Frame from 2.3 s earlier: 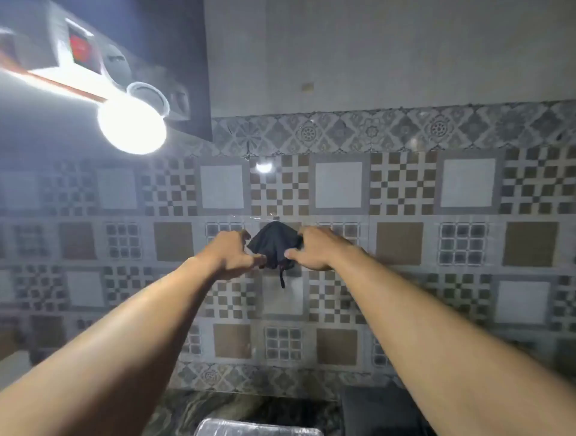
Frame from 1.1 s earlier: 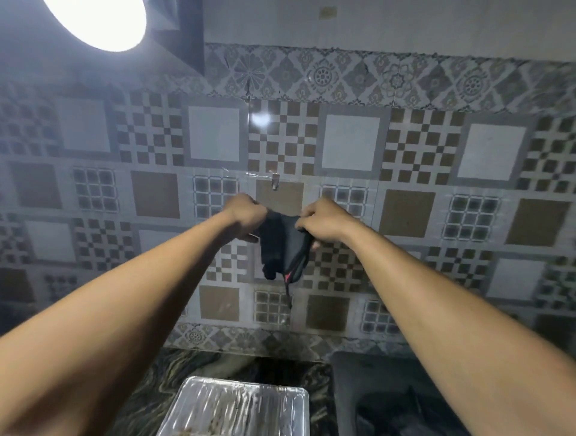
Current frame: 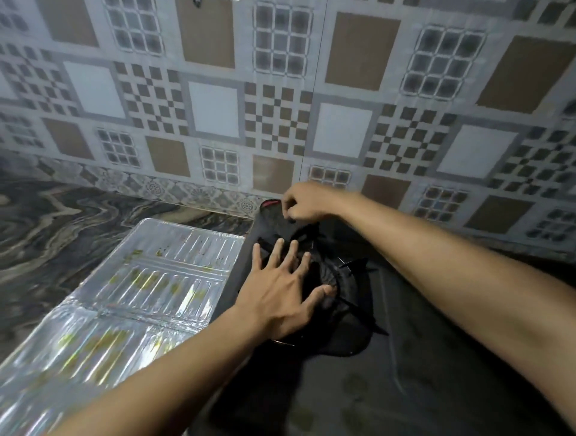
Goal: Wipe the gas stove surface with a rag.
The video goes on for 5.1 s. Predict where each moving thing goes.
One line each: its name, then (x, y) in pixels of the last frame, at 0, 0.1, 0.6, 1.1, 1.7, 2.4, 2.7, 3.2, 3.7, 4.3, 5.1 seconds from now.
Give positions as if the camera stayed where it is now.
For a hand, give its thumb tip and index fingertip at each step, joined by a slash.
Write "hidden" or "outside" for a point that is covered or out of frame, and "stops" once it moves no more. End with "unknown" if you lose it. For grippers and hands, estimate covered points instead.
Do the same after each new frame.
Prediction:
dark gray rag with loop: (281, 225) (278, 223) (292, 223) (337, 233) (421, 245) (463, 272) (430, 265) (401, 314) (480, 317) (461, 352) (389, 428)
left hand: (326, 284)/(308, 246) (324, 285)/(306, 248) (323, 274)/(311, 242) (333, 269)/(319, 235) (368, 282)/(354, 243) (370, 286)/(359, 250) (366, 288)/(357, 252) (373, 291)/(363, 257) (373, 293)/(364, 260) (361, 306)/(359, 270) (366, 307)/(361, 269)
right hand: (295, 211)/(287, 219) (285, 210)/(275, 208) (309, 225)/(282, 210) (351, 234)/(320, 221) (410, 241)/(406, 224) (448, 269)/(460, 254) (414, 263)/(417, 246) (387, 315)/(383, 285) (461, 308)/(474, 288) (446, 346)/(452, 316) (386, 430)/(386, 377)

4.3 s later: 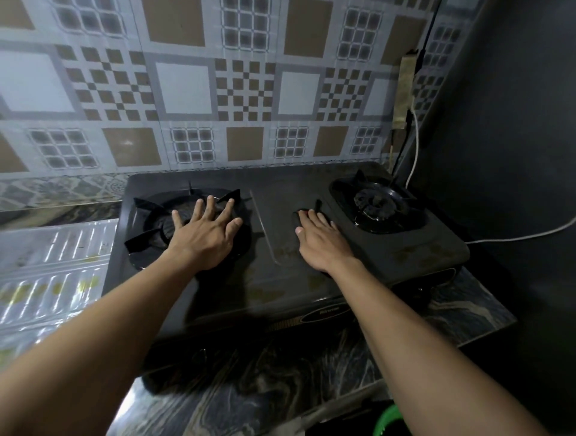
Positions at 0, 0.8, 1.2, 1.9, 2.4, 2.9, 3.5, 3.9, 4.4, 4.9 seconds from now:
dark gray rag with loop: (311, 228) (270, 284) (330, 256) (404, 262) (418, 255) (441, 231) (420, 198) (390, 173) (351, 165) (317, 165)
left hand: (237, 221)/(231, 197) (240, 220)/(232, 196) (275, 222)/(257, 195) (342, 239)/(332, 221) (344, 241)/(333, 223) (346, 229)/(322, 209) (346, 226)/(323, 196) (356, 219)/(322, 195) (322, 220)/(306, 189) (324, 219)/(306, 188)
right hand: (301, 226)/(303, 209) (266, 283)/(263, 256) (321, 254)/(322, 232) (389, 253)/(385, 235) (418, 250)/(418, 234) (445, 226)/(438, 213) (416, 193)/(405, 186) (388, 170)/(379, 163) (361, 165)/(340, 158) (325, 168)/(308, 157)

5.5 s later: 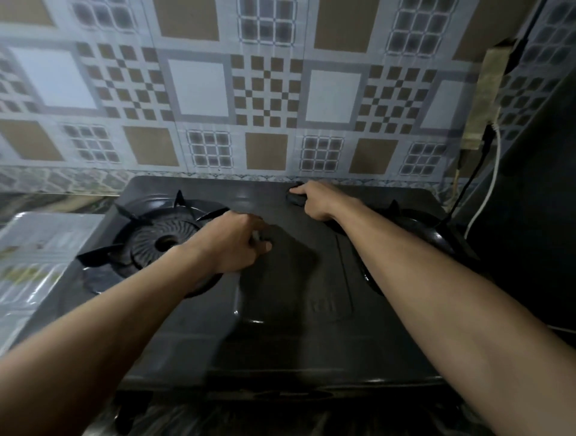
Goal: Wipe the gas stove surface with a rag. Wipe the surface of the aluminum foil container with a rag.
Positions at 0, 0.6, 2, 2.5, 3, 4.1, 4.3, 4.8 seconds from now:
dark gray rag with loop: (301, 196) (239, 274) (29, 418) outside outside outside outside (11, 254)
left hand: (268, 246)/(273, 236) (186, 248)/(192, 216) (113, 246)/(137, 223) outside outside outside outside outside/(1, 234)
right hand: (317, 202)/(291, 186) (229, 273)/(231, 252) outside/(24, 392) (22, 370)/(6, 343) outside outside outside (27, 232)/(29, 232)

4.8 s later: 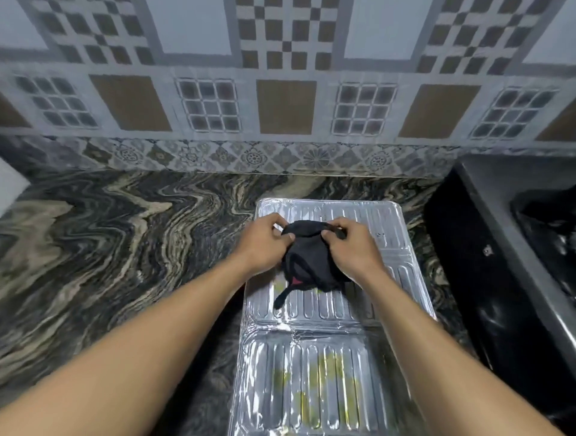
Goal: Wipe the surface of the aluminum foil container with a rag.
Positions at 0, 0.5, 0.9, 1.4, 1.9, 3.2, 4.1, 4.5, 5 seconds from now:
dark gray rag with loop: (311, 255) (283, 241) (278, 245) (283, 257) (293, 225) (380, 239) (301, 293) (365, 279) (389, 276)
left hand: (292, 235)/(289, 231) (266, 251)/(269, 202) (259, 260)/(266, 201) (256, 263)/(265, 200) (257, 262)/(265, 200) (258, 269)/(261, 212) (250, 289)/(258, 214) (273, 310)/(267, 239) (277, 341)/(262, 259)
right hand: (325, 229)/(322, 228) (281, 245)/(293, 239) (272, 250)/(268, 229) (278, 264)/(263, 250) (286, 221)/(284, 204) (375, 234)/(384, 220) (301, 292)/(285, 265) (354, 272)/(362, 258) (390, 283)/(380, 262)

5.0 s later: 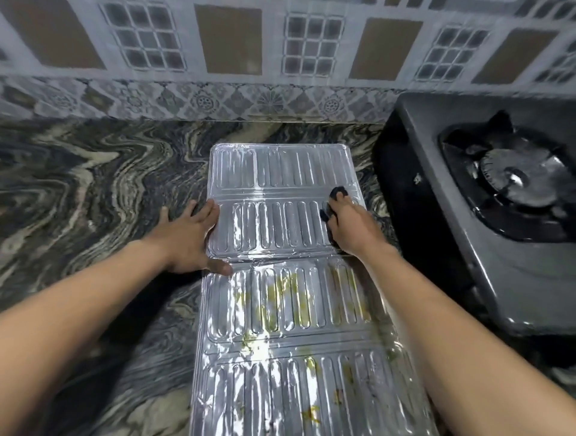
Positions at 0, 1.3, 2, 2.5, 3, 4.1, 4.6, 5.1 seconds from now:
dark gray rag with loop: (338, 211) (239, 310) (350, 283) (302, 321) (242, 374) (311, 346) (359, 352) (277, 401)
left hand: (236, 272)/(219, 203) (212, 268)/(219, 206) (221, 273)/(246, 226) (230, 279)/(249, 247) (229, 280)/(247, 249) (213, 434)/(216, 304) (213, 435)/(217, 304) (210, 370)/(218, 305)
right hand: (338, 217)/(331, 200) (227, 325)/(200, 293) (335, 285)/(347, 257) (282, 318)/(297, 285) (224, 388)/(228, 338) (298, 351)/(296, 320) (354, 353)/(353, 318) (260, 400)/(264, 355)

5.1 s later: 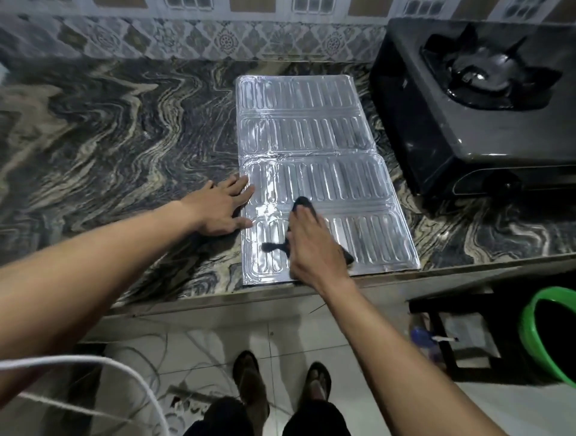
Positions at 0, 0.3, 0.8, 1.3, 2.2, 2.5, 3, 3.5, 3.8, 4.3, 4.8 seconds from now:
dark gray rag with loop: (304, 236) (264, 264) (376, 233) (385, 236) (487, 175) (506, 126) (511, 72) outside outside outside outside
left hand: (253, 222)/(254, 184) (249, 218)/(254, 183) (248, 221)/(254, 180) (350, 239)/(336, 223) (491, 138)/(473, 137) (546, 10)/(476, 38) (544, 140)/(530, 46) outside outside outside outside
right hand: (292, 233)/(293, 207) (246, 272)/(241, 251) (371, 234)/(366, 213) (397, 233)/(395, 235) (526, 123)/(511, 117) (554, 92)/(541, 68) (561, 10)/(537, 19) outside outside outside outside

